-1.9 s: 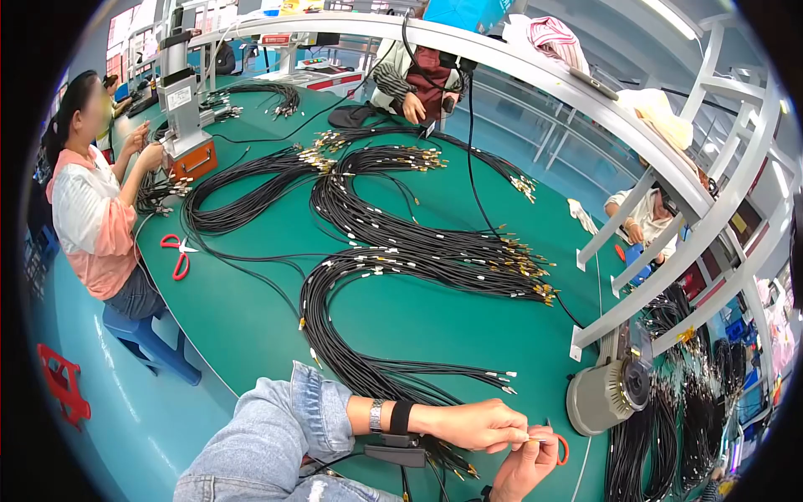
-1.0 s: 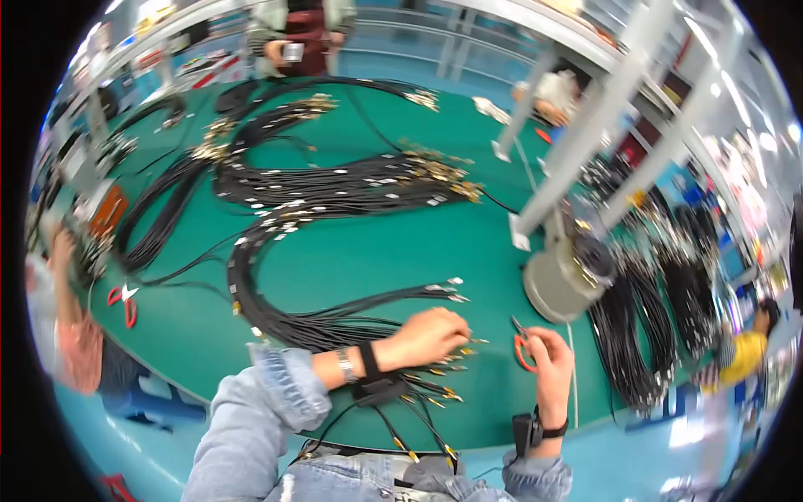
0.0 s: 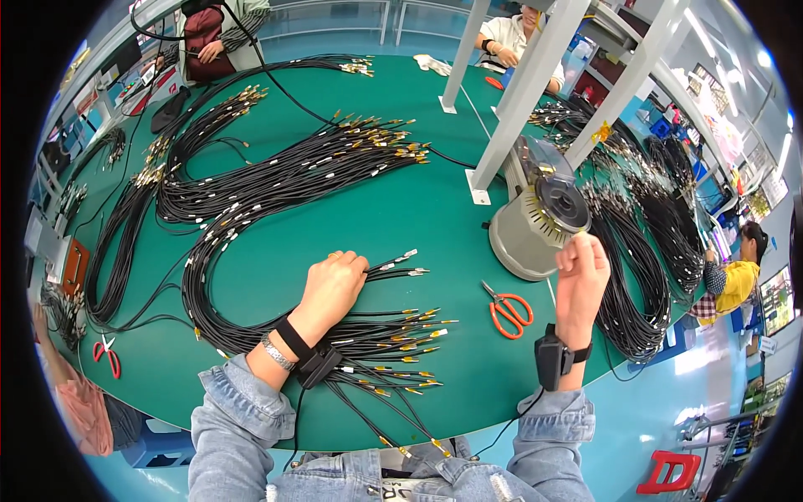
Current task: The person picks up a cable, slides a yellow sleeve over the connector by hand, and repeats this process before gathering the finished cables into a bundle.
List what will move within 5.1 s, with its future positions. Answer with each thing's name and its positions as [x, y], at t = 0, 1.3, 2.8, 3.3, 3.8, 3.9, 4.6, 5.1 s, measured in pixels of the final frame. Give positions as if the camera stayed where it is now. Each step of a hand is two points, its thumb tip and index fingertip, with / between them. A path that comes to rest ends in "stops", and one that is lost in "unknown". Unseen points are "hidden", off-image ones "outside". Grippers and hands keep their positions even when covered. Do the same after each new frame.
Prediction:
black cable with metal connector: [371, 271] [418, 300] [421, 306] [427, 306] [423, 306] [423, 306] [415, 303] [414, 302]
small yellow sleeve: [581, 232] [442, 300] [425, 308] [427, 309] [424, 311] [424, 311] [418, 306] [418, 303]
left hand: [361, 275]/[358, 274] [408, 309]/[409, 299] [406, 315]/[412, 303] [404, 321]/[421, 304] [405, 319]/[416, 298] [405, 319]/[415, 299] [408, 310]/[413, 299] [409, 307]/[413, 296]
right hand: [585, 236]/[577, 244] [433, 313]/[439, 303] [425, 316]/[423, 318] [424, 315]/[422, 318] [424, 320]/[421, 319] [423, 320]/[421, 320] [421, 315]/[417, 306] [422, 313]/[420, 307]

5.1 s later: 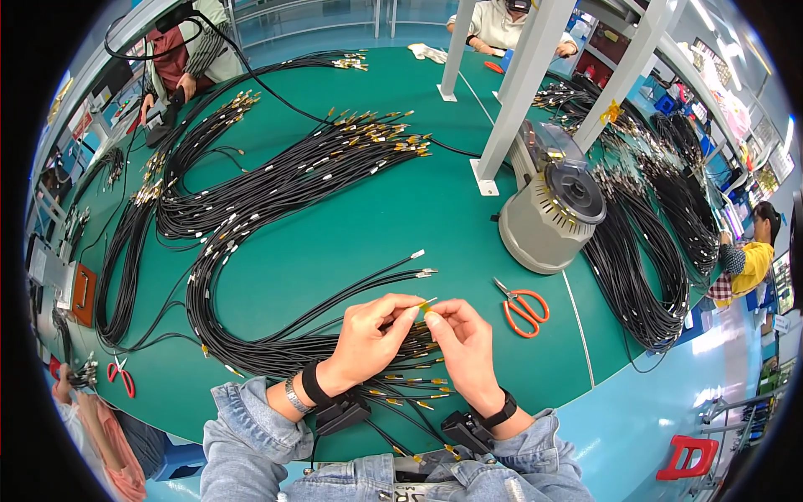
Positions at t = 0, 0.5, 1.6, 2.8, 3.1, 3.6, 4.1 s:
left hand: [416, 312]/[419, 301] [411, 312]/[406, 311] [411, 319]/[411, 336] [396, 303]/[392, 295] [392, 302]/[385, 294] [401, 302]/[393, 294] [405, 302]/[402, 292]
right hand: [430, 318]/[428, 311] [430, 318]/[429, 317] [428, 322]/[428, 320] [490, 289]/[466, 294] [517, 280]/[499, 284] [581, 221]/[571, 229] [581, 223]/[576, 230]

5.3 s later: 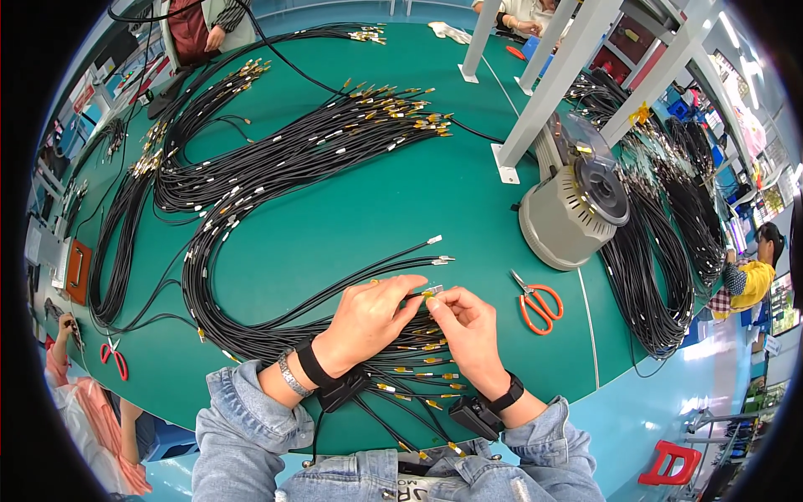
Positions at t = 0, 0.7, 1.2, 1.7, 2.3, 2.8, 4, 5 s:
left hand: [416, 299]/[421, 280] [417, 302]/[426, 287] [417, 302]/[426, 293] [417, 306]/[423, 299] [418, 304]/[425, 293] [417, 305]/[422, 289] [418, 307]/[423, 297] [420, 308]/[422, 300]

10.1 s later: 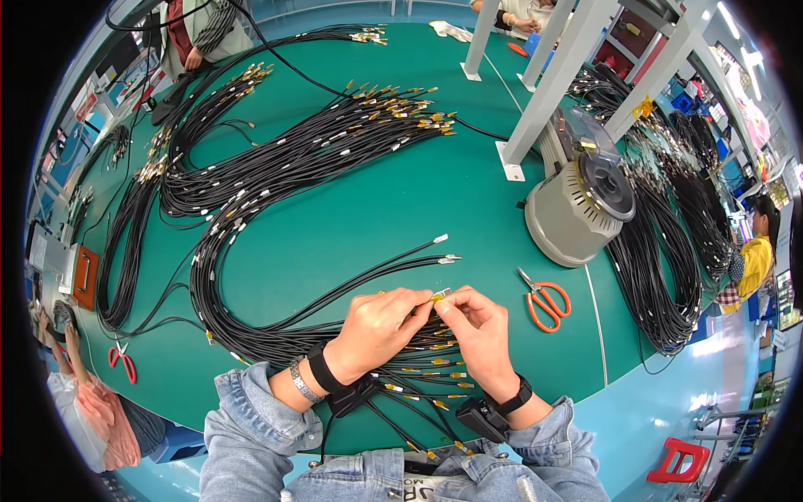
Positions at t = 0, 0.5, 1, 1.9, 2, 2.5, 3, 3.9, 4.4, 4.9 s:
black cable with metal connector: [433, 296] [433, 296] [435, 296] [435, 289] [436, 291] [429, 291] [430, 295] [431, 298] [431, 302] [439, 312]

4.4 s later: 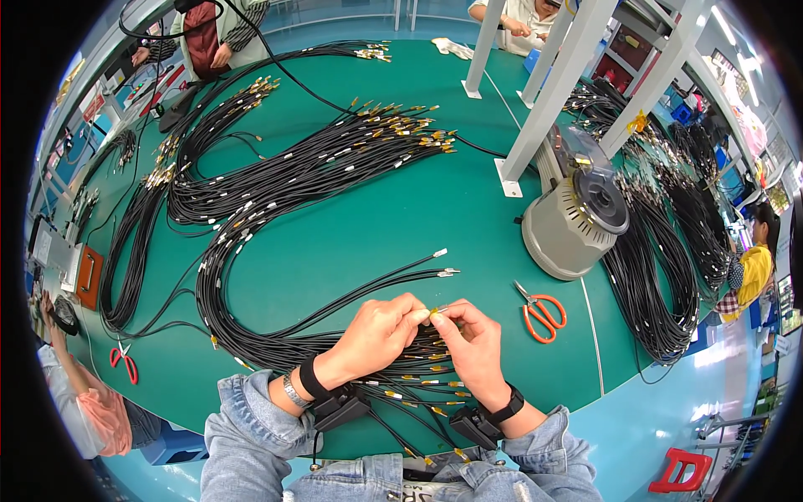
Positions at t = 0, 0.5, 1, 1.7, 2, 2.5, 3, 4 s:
black cable with metal connector: [429, 276] [429, 276] [429, 276] [429, 276] [429, 276] [422, 273] [428, 265] [451, 297]
small yellow sleeve: hidden hidden hidden hidden hidden [592, 225] [595, 220] [454, 316]
left hand: [422, 314]/[419, 322] [431, 316]/[429, 340] [429, 317]/[429, 337] [437, 333]/[427, 324] [423, 327]/[418, 321] [411, 273]/[410, 263] [417, 272]/[423, 261] [440, 303]/[439, 296]
right hand: [432, 318]/[433, 318] [440, 327]/[442, 325] [453, 310]/[446, 308] [446, 317]/[441, 318] [444, 312]/[443, 310] [601, 230]/[587, 232] [602, 223]/[588, 225] [456, 312]/[450, 320]

